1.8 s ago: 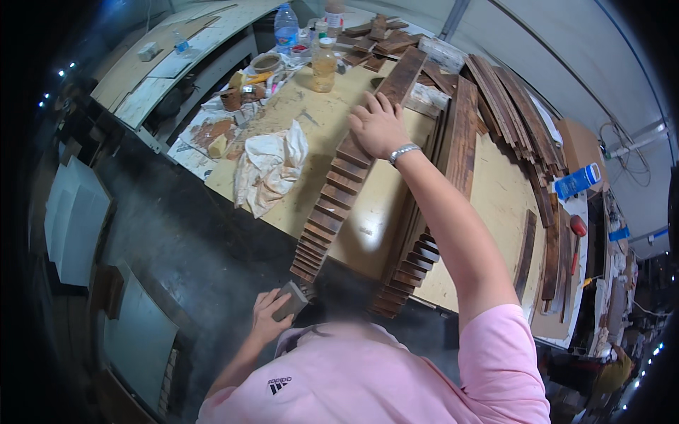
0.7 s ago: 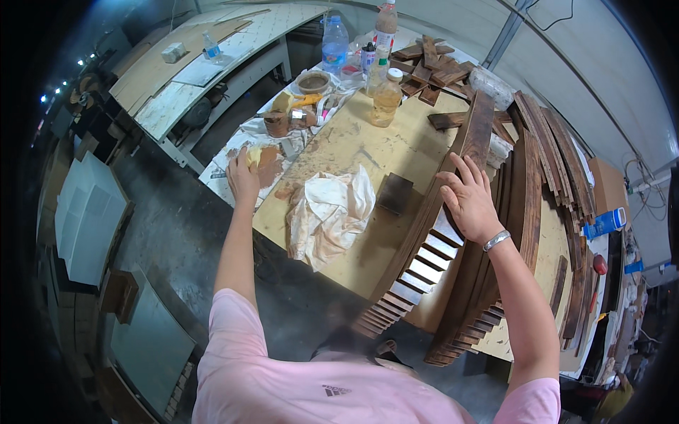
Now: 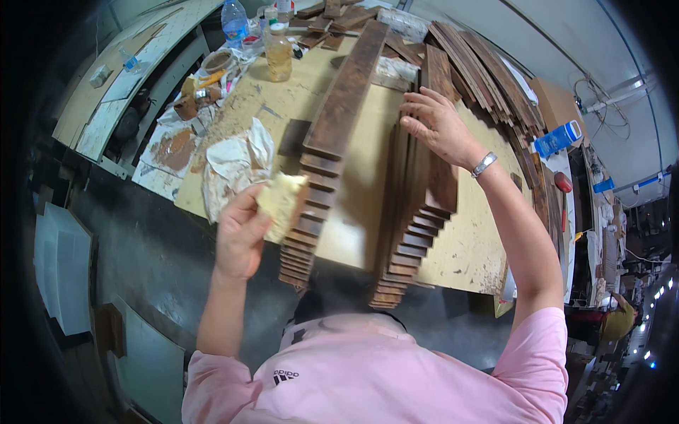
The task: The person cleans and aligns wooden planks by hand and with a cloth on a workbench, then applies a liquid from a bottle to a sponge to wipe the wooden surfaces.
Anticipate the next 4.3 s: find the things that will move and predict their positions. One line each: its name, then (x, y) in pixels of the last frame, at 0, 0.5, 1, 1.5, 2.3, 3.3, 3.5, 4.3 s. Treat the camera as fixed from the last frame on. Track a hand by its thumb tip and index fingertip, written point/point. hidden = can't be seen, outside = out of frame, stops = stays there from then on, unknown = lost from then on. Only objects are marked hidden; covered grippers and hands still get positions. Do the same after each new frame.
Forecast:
yellow sponge: (281, 205) (407, 227) (435, 220) (428, 224) (428, 257) (177, 169) (191, 166) (194, 170)
clear bottle with green label and white cap: (271, 26) (271, 26) (271, 26) (271, 26) (271, 26) (271, 26) (271, 26) (287, 41)
left hand: (266, 215)/(270, 181) (400, 241)/(394, 219) (427, 232)/(424, 218) (420, 238)/(419, 226) (420, 269)/(424, 254) (178, 177)/(170, 167) (192, 173)/(185, 165) (197, 177)/(191, 170)
right hand: (400, 124)/(402, 108) (400, 148)/(403, 151) (391, 144)/(392, 148) (394, 143)/(393, 147) (394, 138)/(395, 140) (426, 132)/(417, 116) (321, 63)/(322, 54) (287, 21)/(300, 17)

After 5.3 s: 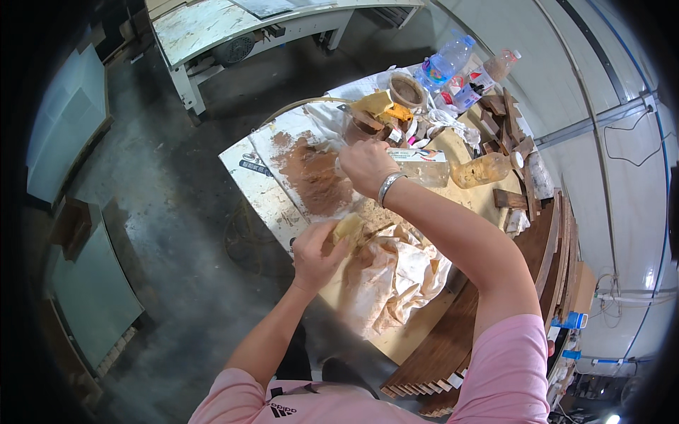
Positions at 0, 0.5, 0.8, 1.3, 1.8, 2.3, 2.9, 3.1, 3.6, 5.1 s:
yellow sponge: (346, 230) (347, 229) (348, 229) (347, 228) (347, 228) (314, 155) (303, 154) (307, 152) (301, 145) (283, 143)
clear bottle with green label and white cap: (412, 167) (423, 171) (427, 178) (456, 135) (473, 144) stops
left hand: (343, 237)/(337, 223) (348, 238)/(340, 223) (345, 237)/(339, 223) (341, 237)/(336, 222) (341, 237)/(336, 222) (306, 161)/(312, 145) (295, 154)/(305, 146) (295, 151)/(307, 145) (291, 146)/(305, 138) (276, 146)/(287, 138)
right hand: (355, 166)/(355, 158) (368, 166)/(370, 160) (372, 169)/(374, 162) (459, 103)/(477, 112) (504, 112)/(518, 121) (571, 265)/(576, 261) (549, 334)/(553, 332) (545, 335)/(548, 334) (541, 341)/(544, 338) (537, 367)/(539, 365)

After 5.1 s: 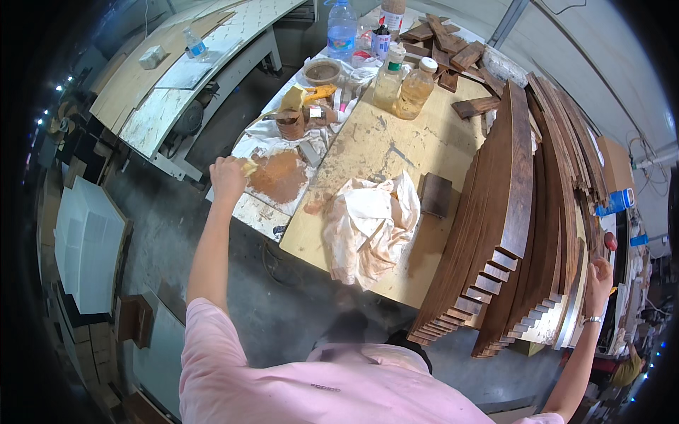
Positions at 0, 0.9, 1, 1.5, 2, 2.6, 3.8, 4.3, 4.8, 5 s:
yellow sponge: (246, 166) (243, 179) (242, 172) (246, 160) (244, 156) (237, 150) (524, 312) (534, 294) (540, 298) (543, 307)
left hand: (242, 172)/(247, 162) (240, 177)/(235, 168) (240, 173)/(235, 165) (243, 162)/(241, 154) (238, 153)/(236, 149) (235, 150)/(228, 144) (525, 319)/(519, 303) (530, 305)/(535, 297) (535, 306)/(540, 302) (540, 315)/(542, 309)
right hand: (591, 266)/(593, 263) (589, 280)/(591, 279) (589, 280)/(590, 279) (591, 276)/(596, 272) (592, 284)/(596, 281) (594, 281)/(596, 279) (537, 224)/(531, 222) (537, 225)/(528, 222) (536, 224)/(527, 220) (531, 223)/(524, 217)

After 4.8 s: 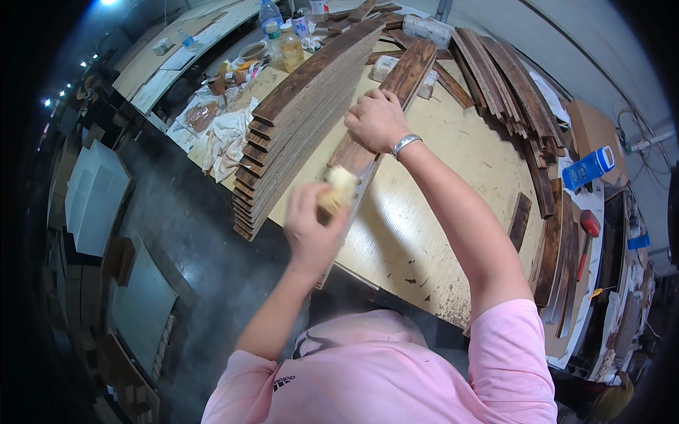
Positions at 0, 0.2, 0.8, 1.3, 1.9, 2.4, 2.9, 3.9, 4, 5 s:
yellow sponge: (337, 190) (338, 199) (370, 227) (331, 202) (365, 246) (317, 200) (290, 200) (333, 244) (348, 261) (357, 261)
left hand: (340, 205)/(328, 189) (344, 216)/(327, 197) (367, 236)/(360, 219) (327, 205)/(333, 193) (361, 255)/(354, 240) (320, 212)/(309, 197) (299, 207)/(290, 196) (333, 253)/(321, 240) (343, 265)/(333, 251) (358, 273)/(346, 256)

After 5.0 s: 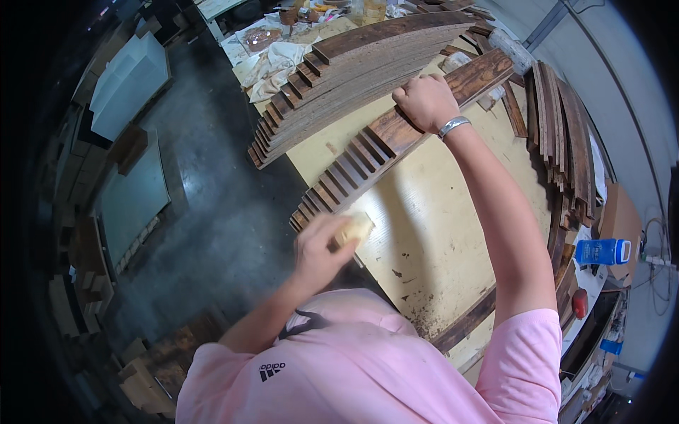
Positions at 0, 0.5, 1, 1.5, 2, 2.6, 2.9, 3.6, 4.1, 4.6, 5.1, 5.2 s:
yellow sponge: (354, 229) (316, 193) (329, 231) (301, 205) (292, 195) (317, 230) (285, 217) (286, 227) (297, 237) (289, 247) (301, 255) (310, 260)
left hand: (351, 241)/(346, 219) (320, 210)/(309, 192) (328, 242)/(322, 225) (298, 216)/(291, 200) (287, 202)/(281, 188) (320, 243)/(312, 226) (292, 231)/(283, 219) (291, 239)/(283, 222) (293, 249)/(292, 231) (283, 252)/(283, 234) (304, 270)/(297, 254) (307, 271)/(301, 255)

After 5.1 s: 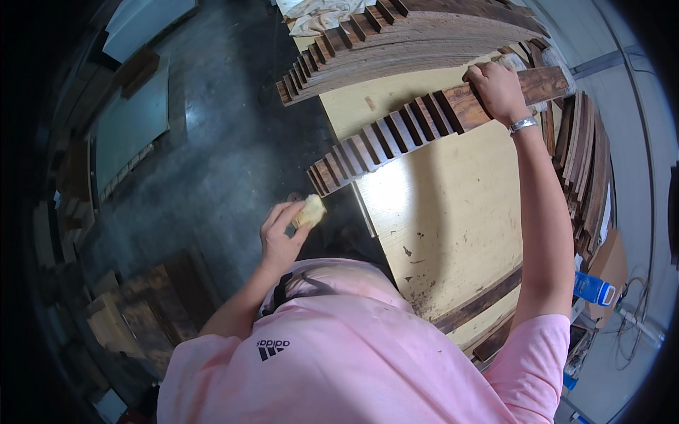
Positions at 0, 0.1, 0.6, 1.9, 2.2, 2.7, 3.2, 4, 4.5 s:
yellow sponge: (310, 212) (319, 219) (283, 154) (395, 13) (389, 44) (373, 17) (365, 23) (346, 26) (319, 23)
left hand: (309, 228)/(307, 210) (313, 231)/(310, 212) (284, 164)/(277, 143) (385, 18)/(387, 0) (380, 45)/(381, 25) (358, 20)/(368, 4) (351, 31)/(364, 15) (339, 35)/(342, 16) (318, 34)/(324, 18)
right hand: (471, 71)/(476, 82) (472, 73)/(478, 84) (457, 16)/(457, 16) outside/(421, 14) outside/(421, 13) outside/(425, 13) outside/(420, 7) stops

